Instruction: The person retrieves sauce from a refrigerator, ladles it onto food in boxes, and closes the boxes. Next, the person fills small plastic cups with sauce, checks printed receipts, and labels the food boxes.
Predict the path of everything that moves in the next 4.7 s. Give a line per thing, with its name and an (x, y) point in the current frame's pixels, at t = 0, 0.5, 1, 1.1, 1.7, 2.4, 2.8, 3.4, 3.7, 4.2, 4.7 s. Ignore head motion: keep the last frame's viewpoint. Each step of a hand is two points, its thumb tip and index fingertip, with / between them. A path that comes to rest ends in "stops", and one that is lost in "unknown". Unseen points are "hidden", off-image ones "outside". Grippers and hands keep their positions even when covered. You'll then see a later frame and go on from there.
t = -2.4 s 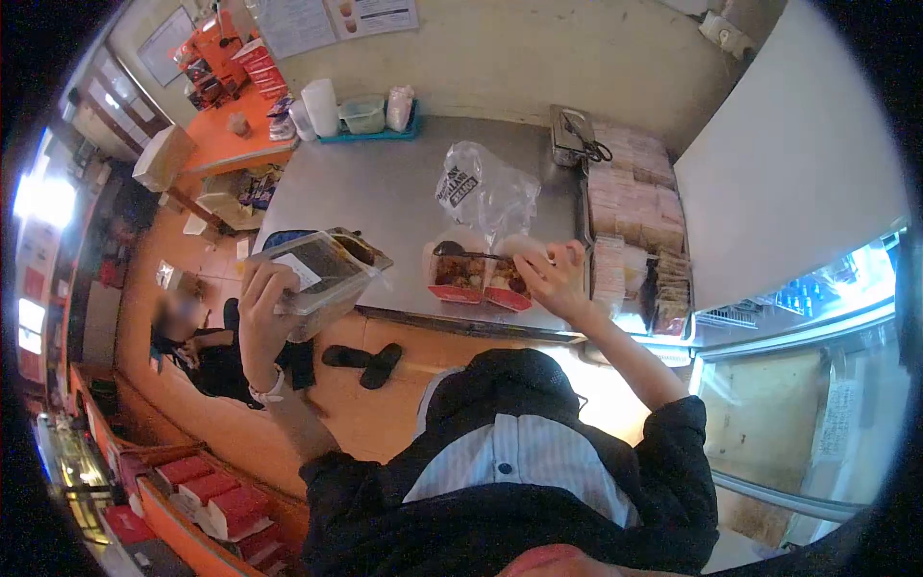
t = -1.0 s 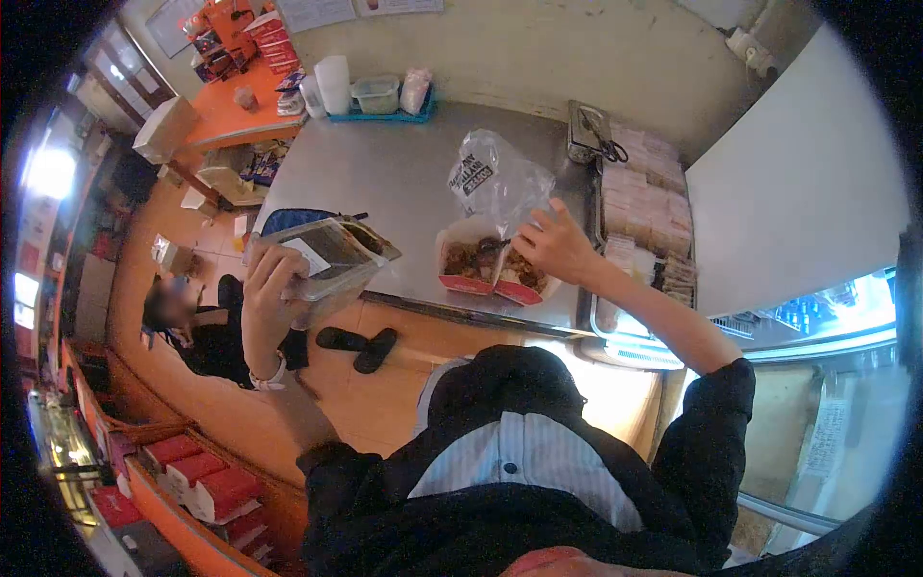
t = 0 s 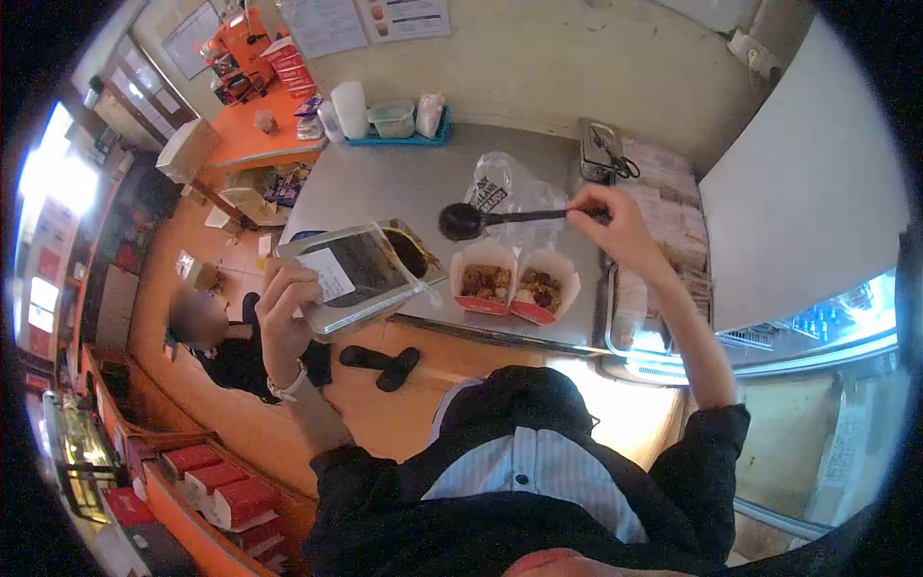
clear sauce tub with label: (358, 274) (400, 266) (629, 247) (698, 275) (883, 354) hidden hidden hidden hidden hidden hidden
black ladle: (516, 218) (475, 227) (709, 234) (762, 271) hidden hidden hidden hidden hidden hidden hidden
left hand: (326, 298)/(310, 295) (358, 289)/(333, 285) (603, 257)/(564, 240) (688, 285)/(657, 269) (893, 374)/(892, 367) unknown
right hand: (571, 218)/(574, 212) (482, 216)/(490, 195) (857, 289)/(831, 215) (870, 349)/(859, 281) unknown

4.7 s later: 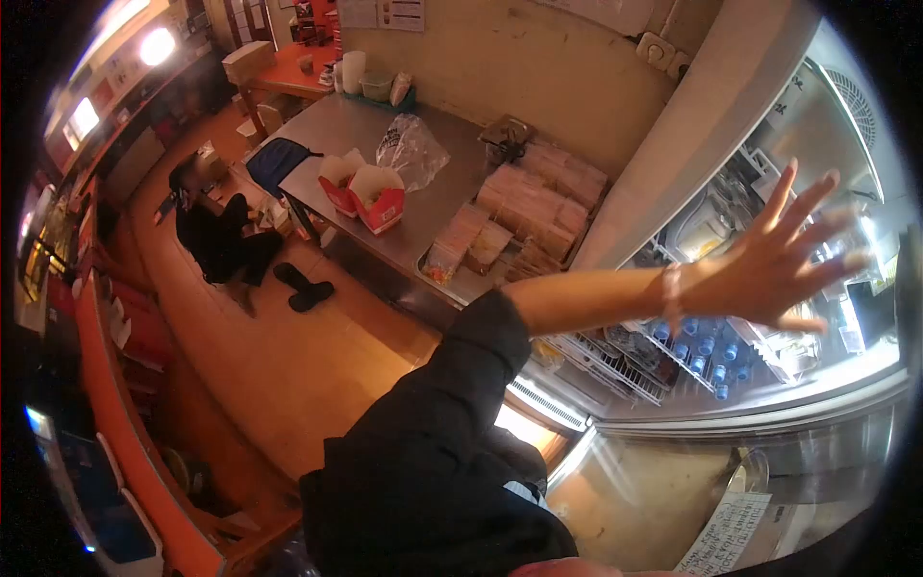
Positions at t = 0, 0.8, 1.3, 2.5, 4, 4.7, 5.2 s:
glass refrigerator door: (714, 505) (531, 449) (507, 354) (582, 172) stops
left hand: (811, 329)/(854, 261) (347, 265)/(337, 228) (332, 199)/(301, 180) (339, 167)/(346, 154) (328, 159)/(329, 158) (328, 162)/(336, 154) (332, 164)/(339, 155)
right hand: (543, 474)/(549, 475) (468, 424)/(479, 425) (449, 325)/(462, 323) (344, 156)/(348, 155) (336, 161)/(344, 157) (326, 162)/(341, 152) (327, 168)/(344, 155)

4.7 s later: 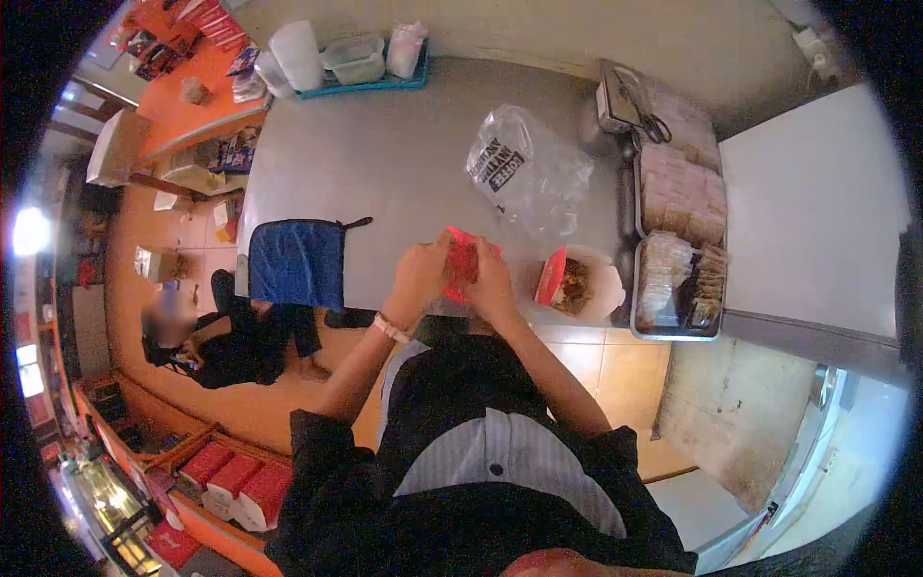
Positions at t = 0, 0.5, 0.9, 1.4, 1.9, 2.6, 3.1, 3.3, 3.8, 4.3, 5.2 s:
red takeaway food box: (461, 265) (455, 259) (459, 261) (457, 265) (457, 265) (457, 265) (457, 265) (457, 265) (457, 265) (457, 265) (419, 211)
red takeaway food box: (577, 284) (577, 284) (577, 284) (577, 284) (588, 283) (586, 286) (586, 287) (583, 287) (583, 287) (576, 285) (460, 215)
left hand: (446, 262)/(445, 240) (440, 252)/(430, 225) (452, 258)/(444, 229) (525, 290)/(494, 250) (580, 296)/(593, 266) (580, 293)/(570, 285) (581, 290)/(571, 282) (574, 289)/(568, 280) (576, 292)/(565, 287) (567, 287)/(557, 283) (413, 200)/(387, 162)
right hand: (455, 272)/(469, 243) (450, 271)/(466, 238) (452, 268)/(465, 232) (593, 255)/(602, 230) (616, 280)/(603, 271) (593, 288)/(601, 273) (592, 287)/(604, 272) (590, 287)/(601, 274) (590, 283)/(594, 272) (576, 300)/(584, 270) (452, 251)/(462, 187)

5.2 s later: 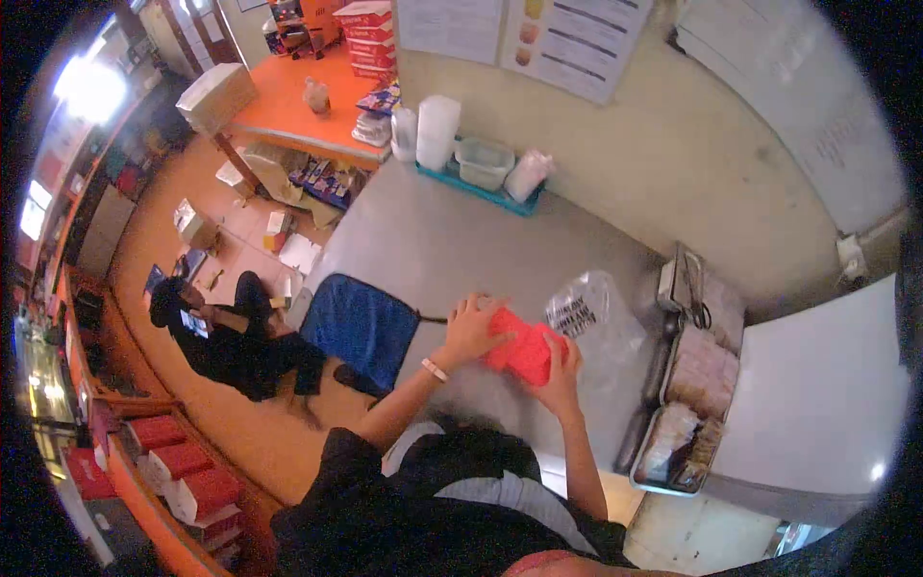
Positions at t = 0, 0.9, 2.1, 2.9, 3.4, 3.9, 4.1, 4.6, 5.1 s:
stack of small plastic cups and lids: (437, 131) (432, 120) (424, 107) (448, 118) (431, 122) (424, 182) (456, 184) (466, 186) (454, 186)
small clear plastic cup: hidden hidden hidden hidden (495, 165) (468, 252) (474, 257) stops
left hand: (504, 328)/(496, 286) (447, 132)/(410, 108) (440, 115)/(411, 101) (465, 137)/(435, 108) (454, 136)/(423, 114) (447, 202)/(390, 163) (462, 216)/(426, 164) (467, 225)/(432, 163) (460, 214)/(420, 159)
right hand: (520, 382)/(551, 335) (560, 336)/(609, 319) (511, 211)/(555, 158) (457, 158)/(500, 97) (471, 174)/(502, 129) (469, 265)/(480, 230) (452, 206)/(475, 151) (451, 194)/(474, 132) (464, 180)/(483, 131)

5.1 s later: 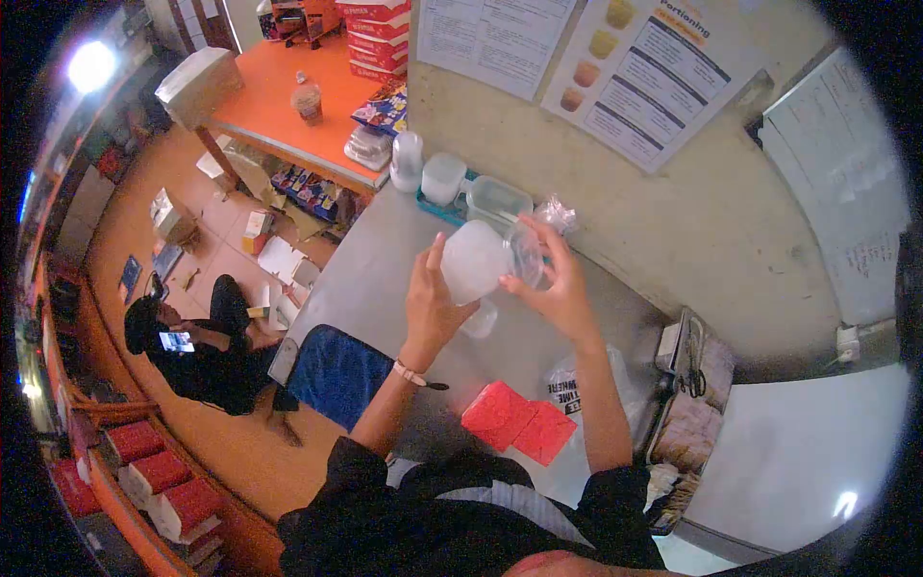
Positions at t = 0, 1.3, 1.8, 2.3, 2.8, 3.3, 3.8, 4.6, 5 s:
stack of small plastic cups and lids: (473, 261) (483, 259) (488, 257) (490, 257) (484, 258) (440, 135) (441, 153) stops
small clear plastic lid: (525, 255) hidden hidden hidden (509, 231) (567, 236) (575, 263) (556, 277) (550, 281)
left hand: (478, 299)/(439, 235) (482, 302)/(446, 236) (484, 301)/(452, 237) (484, 300)/(456, 241) (482, 295)/(444, 238) (458, 158)/(413, 123) (460, 175)/(418, 143) (465, 156)/(442, 125) (470, 158)/(444, 128)
right hand: (499, 287)/(527, 217) (475, 280)/(494, 206) (476, 276)/(504, 201) (479, 276)/(505, 200) (486, 263)/(520, 194) (554, 261)/(587, 217) (561, 283)/(591, 241) (542, 298)/(568, 255) (537, 302)/(562, 260)

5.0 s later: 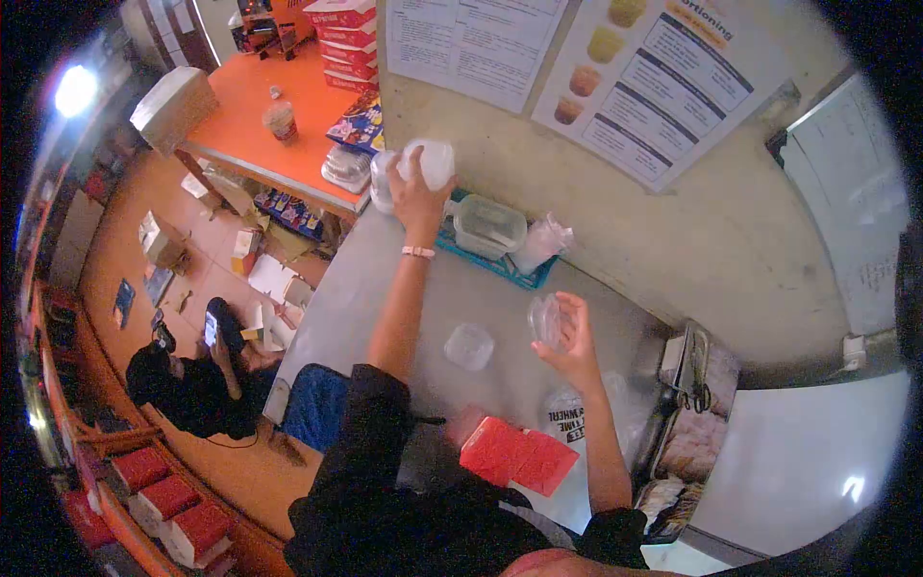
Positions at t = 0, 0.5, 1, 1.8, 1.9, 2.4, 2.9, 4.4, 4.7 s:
red takeaway food box: (493, 452) (493, 452) (493, 452) (489, 439) (488, 444) (479, 537) outside (45, 388) (38, 341)
red takeaway food box: (545, 463) (545, 463) (545, 463) (541, 452) (541, 453) (537, 525) outside (40, 369) (34, 322)
small clear plastic cup: (469, 346) (469, 346) (461, 372) (449, 410) (446, 411) (423, 521) outside (48, 401) (40, 354)
small clear plastic lid: (547, 322) (556, 326) (579, 361) (563, 460) (564, 461) (569, 522) outside (44, 357) (39, 309)
left hand: (454, 181)/(422, 149) (455, 187)/(426, 152) (467, 363)/(492, 318) (436, 415)/(463, 400) (438, 425)/(460, 409) (413, 529)/(437, 503) outside (45, 404)/(46, 392) (37, 358)/(39, 347)
right hand: (533, 347)/(560, 295) (541, 351)/(568, 302) (607, 369)/(581, 323) (570, 458)/(556, 443) (570, 459)/(554, 445) (571, 517)/(542, 510) outside (42, 356)/(45, 357) (38, 309)/(40, 311)

